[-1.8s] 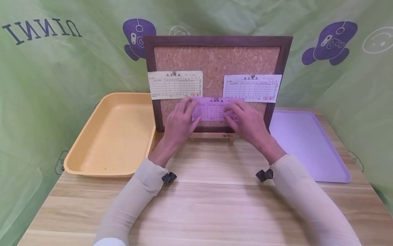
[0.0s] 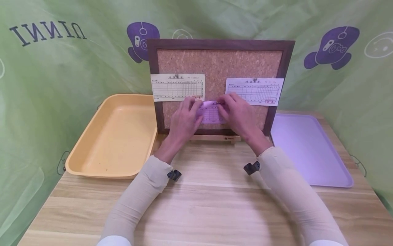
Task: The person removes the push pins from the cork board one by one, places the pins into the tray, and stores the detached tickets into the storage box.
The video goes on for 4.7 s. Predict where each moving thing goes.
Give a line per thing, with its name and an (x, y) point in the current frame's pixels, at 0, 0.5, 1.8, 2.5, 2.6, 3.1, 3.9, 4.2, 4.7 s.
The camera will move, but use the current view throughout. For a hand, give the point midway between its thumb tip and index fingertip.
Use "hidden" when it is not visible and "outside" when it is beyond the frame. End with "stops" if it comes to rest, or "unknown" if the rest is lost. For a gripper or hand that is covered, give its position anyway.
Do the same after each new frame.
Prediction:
pink paper ticket: (218, 113) (218, 113) (218, 113) (217, 113) (217, 113) (217, 114) (212, 126) (203, 130) (182, 129)
left hand: (202, 109) (202, 109) (204, 111) (203, 113) (202, 113) (202, 113) (196, 121) (185, 126) (162, 126)
right hand: (219, 103) (218, 102) (218, 103) (218, 103) (218, 103) (218, 105) (230, 116) (246, 123) (271, 127)

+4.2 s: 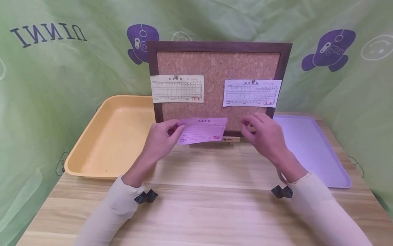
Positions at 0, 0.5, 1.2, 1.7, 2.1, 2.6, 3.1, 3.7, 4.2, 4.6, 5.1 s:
pink paper ticket: (201, 131) (182, 129) (153, 119) (136, 117) (127, 117) (121, 123) (130, 134) (134, 139) (135, 140) (135, 141) (140, 141)
left hand: (184, 127) (162, 127) (130, 121) (113, 119) (104, 119) (99, 123) (112, 132) (118, 137) (120, 140) (121, 141) (123, 141)
right hand: (245, 124) (269, 128) (288, 133) (291, 135) (290, 138) (288, 141) (287, 146) (285, 150) stops

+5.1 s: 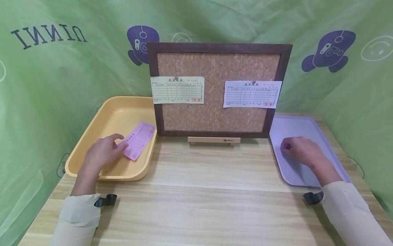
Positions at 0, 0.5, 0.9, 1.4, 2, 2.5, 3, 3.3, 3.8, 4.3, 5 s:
left hand: (124, 142) (126, 137) (132, 130) (140, 124) (149, 113) (155, 104) (156, 99) (156, 95) (154, 92) (153, 93) (152, 97)
right hand: (285, 151) (282, 146) (274, 142) (259, 137) (237, 123) (216, 119) (209, 110) (202, 103) (191, 89) (187, 82) (179, 77)

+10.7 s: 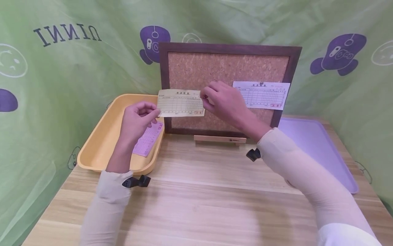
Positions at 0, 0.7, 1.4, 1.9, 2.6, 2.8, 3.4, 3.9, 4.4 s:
pale yellow paper ticket: (181, 103) (167, 112) (151, 117) (143, 118) (138, 122) (140, 124) (143, 133) (143, 137) (144, 139)
left hand: (158, 110) (142, 119) (124, 126) (118, 128) (114, 131) (115, 132) (121, 136) (122, 140) (124, 144)
right hand: (204, 97) (238, 114) (272, 125) (292, 127) (304, 139) (304, 140) (301, 149) (298, 152) (298, 156)

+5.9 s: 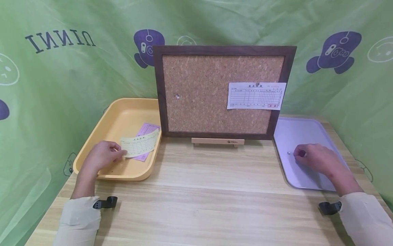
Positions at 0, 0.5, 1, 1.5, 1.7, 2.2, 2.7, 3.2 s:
left hand: (122, 155) (126, 152) (147, 145) (175, 135) (186, 135) (211, 127) (223, 114) (227, 109)
right hand: (297, 159) (299, 157) (295, 149) (286, 138) (281, 133) (278, 118) (271, 95) (267, 87)

